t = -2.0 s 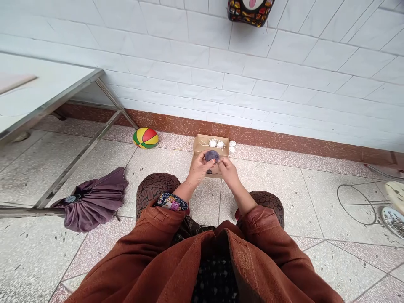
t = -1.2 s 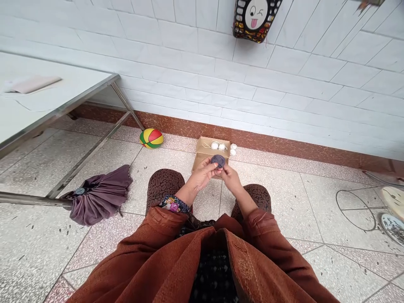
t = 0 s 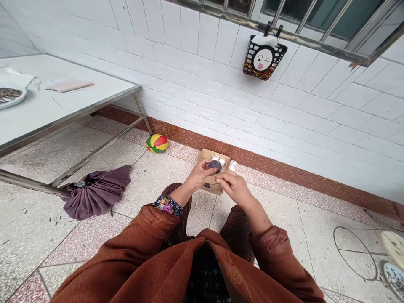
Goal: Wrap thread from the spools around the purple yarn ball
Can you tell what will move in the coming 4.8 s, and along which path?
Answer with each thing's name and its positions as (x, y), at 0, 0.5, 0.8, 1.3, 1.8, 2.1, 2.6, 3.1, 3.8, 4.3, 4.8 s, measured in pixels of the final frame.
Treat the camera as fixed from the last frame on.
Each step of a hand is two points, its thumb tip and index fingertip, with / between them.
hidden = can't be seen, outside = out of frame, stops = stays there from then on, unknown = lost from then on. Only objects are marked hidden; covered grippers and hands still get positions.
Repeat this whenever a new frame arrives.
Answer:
large purple yarn ball: (215, 166) (220, 151) (219, 148) (222, 152) (223, 142) (221, 148) (225, 147) (220, 151) (220, 150) (222, 148) (224, 156)
left hand: (219, 170)/(214, 164) (220, 153)/(219, 145) (222, 149)/(220, 146) (223, 156)/(223, 150) (224, 143)/(222, 140) (224, 151)/(222, 147) (222, 146)/(226, 144) (222, 156)/(222, 148) (222, 155)/(221, 148) (221, 150)/(224, 145) (223, 162)/(226, 152)
right hand: (217, 180)/(214, 183) (220, 150)/(221, 155) (218, 164)/(216, 168) (226, 142)/(225, 147) (223, 152)/(222, 156) (223, 148)/(221, 152) (229, 148)/(228, 149) (225, 151)/(222, 155) (221, 156)/(220, 160) (226, 152)/(225, 157) (231, 146)/(229, 151)

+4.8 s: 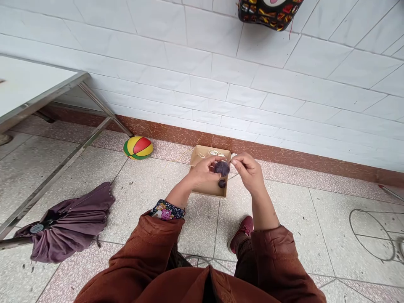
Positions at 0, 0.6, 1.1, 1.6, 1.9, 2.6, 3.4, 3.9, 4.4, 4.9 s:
large purple yarn ball: (222, 168) (214, 161) (221, 164) (225, 177) (215, 159) (220, 161) (223, 168) (221, 165) stops
left hand: (223, 178)/(225, 160) (218, 169)/(217, 156) (220, 169)/(225, 158) (225, 184)/(231, 161) (216, 160)/(218, 154) (218, 161)/(222, 155) (220, 172)/(227, 157) (225, 173)/(224, 159) (221, 169)/(222, 157) (222, 172)/(221, 157)
right hand: (232, 159)/(230, 164) (219, 173)/(218, 177) (224, 162)/(226, 168) (237, 154)/(235, 163) (220, 168)/(221, 174) (224, 166)/(226, 171) stops

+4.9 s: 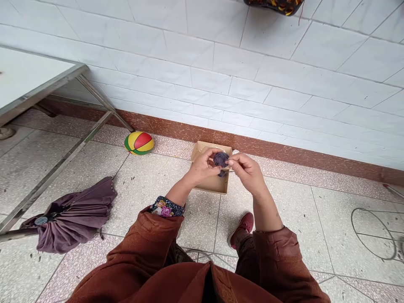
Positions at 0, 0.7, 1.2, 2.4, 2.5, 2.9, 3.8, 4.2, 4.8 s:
large purple yarn ball: (221, 159) (217, 157) (215, 154) (220, 157) (216, 153) (227, 168) (200, 172) hidden hidden
left hand: (223, 169)/(222, 154) (220, 165)/(218, 152) (218, 159)/(215, 148) (220, 166)/(220, 147) (218, 160)/(215, 146) (226, 179)/(230, 161) (196, 187)/(198, 186) (201, 188)/(204, 184) (198, 188)/(199, 186)
right hand: (227, 161)/(226, 166) (221, 167)/(222, 171) (217, 170)/(221, 176) (223, 163)/(225, 169) (216, 171)/(217, 177) (237, 156)/(234, 160) (225, 186)/(224, 190) (225, 197)/(225, 200) (222, 195)/(221, 195)

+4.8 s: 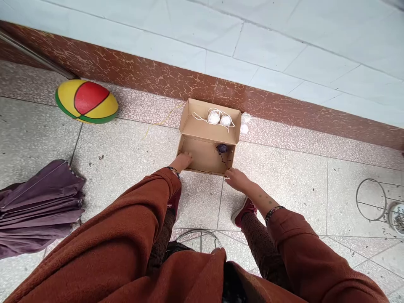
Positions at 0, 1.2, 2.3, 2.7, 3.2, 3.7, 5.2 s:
large purple yarn ball: hidden (247, 204) (235, 173) (280, 250) (247, 194) (243, 185) (259, 221)
left hand: (194, 165)/(194, 162) (251, 258)/(263, 177) (255, 228)/(228, 170) outside/(284, 240) (263, 250)/(249, 197) (261, 240)/(241, 183) (270, 280)/(271, 215)
right hand: (226, 179)/(224, 178) (257, 174)/(250, 177) (228, 256)/(227, 249) (307, 221)/(284, 211) unknown

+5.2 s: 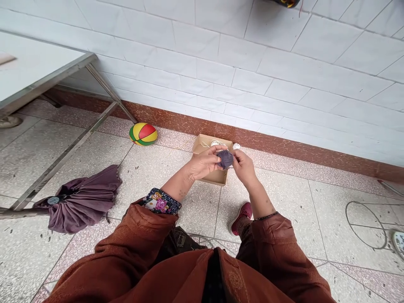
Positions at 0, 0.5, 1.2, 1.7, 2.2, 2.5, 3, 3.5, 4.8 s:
large purple yarn ball: (225, 159) (218, 156) (217, 153) (223, 158) (228, 171) (222, 156) (228, 168) (220, 153) (230, 166)
left hand: (222, 160)/(226, 152) (222, 161)/(223, 153) (218, 156)/(220, 152) (221, 163)/(228, 152) (225, 176)/(233, 153) (222, 160)/(226, 151) (225, 175)/(232, 150) (222, 157)/(221, 148) (226, 172)/(233, 153)
right hand: (228, 155)/(227, 160) (224, 160)/(222, 164) (222, 165)/(223, 169) (227, 155)/(229, 162) (227, 157)/(229, 163) (226, 157)/(227, 162) (231, 154)/(232, 158) (220, 165)/(222, 169) (231, 154)/(232, 161)

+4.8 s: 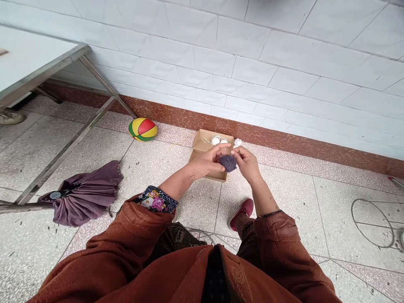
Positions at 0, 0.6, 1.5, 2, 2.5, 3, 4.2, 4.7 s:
large purple yarn ball: (228, 162) (221, 158) (227, 166) (215, 151) (220, 151) (226, 166) (213, 149) (224, 163)
left hand: (224, 169)/(232, 149) (222, 167)/(227, 147) (224, 175)/(232, 147) (217, 158)/(219, 146) (220, 158)/(224, 145) (223, 175)/(232, 147) (215, 155)/(217, 144) (221, 172)/(232, 148)
right hand: (230, 150)/(231, 157) (231, 153)/(231, 157) (232, 146)/(232, 151) (220, 159)/(221, 163) (224, 156)/(225, 160) (230, 147)/(231, 153) (214, 166)/(216, 169) (231, 147)/(229, 152)

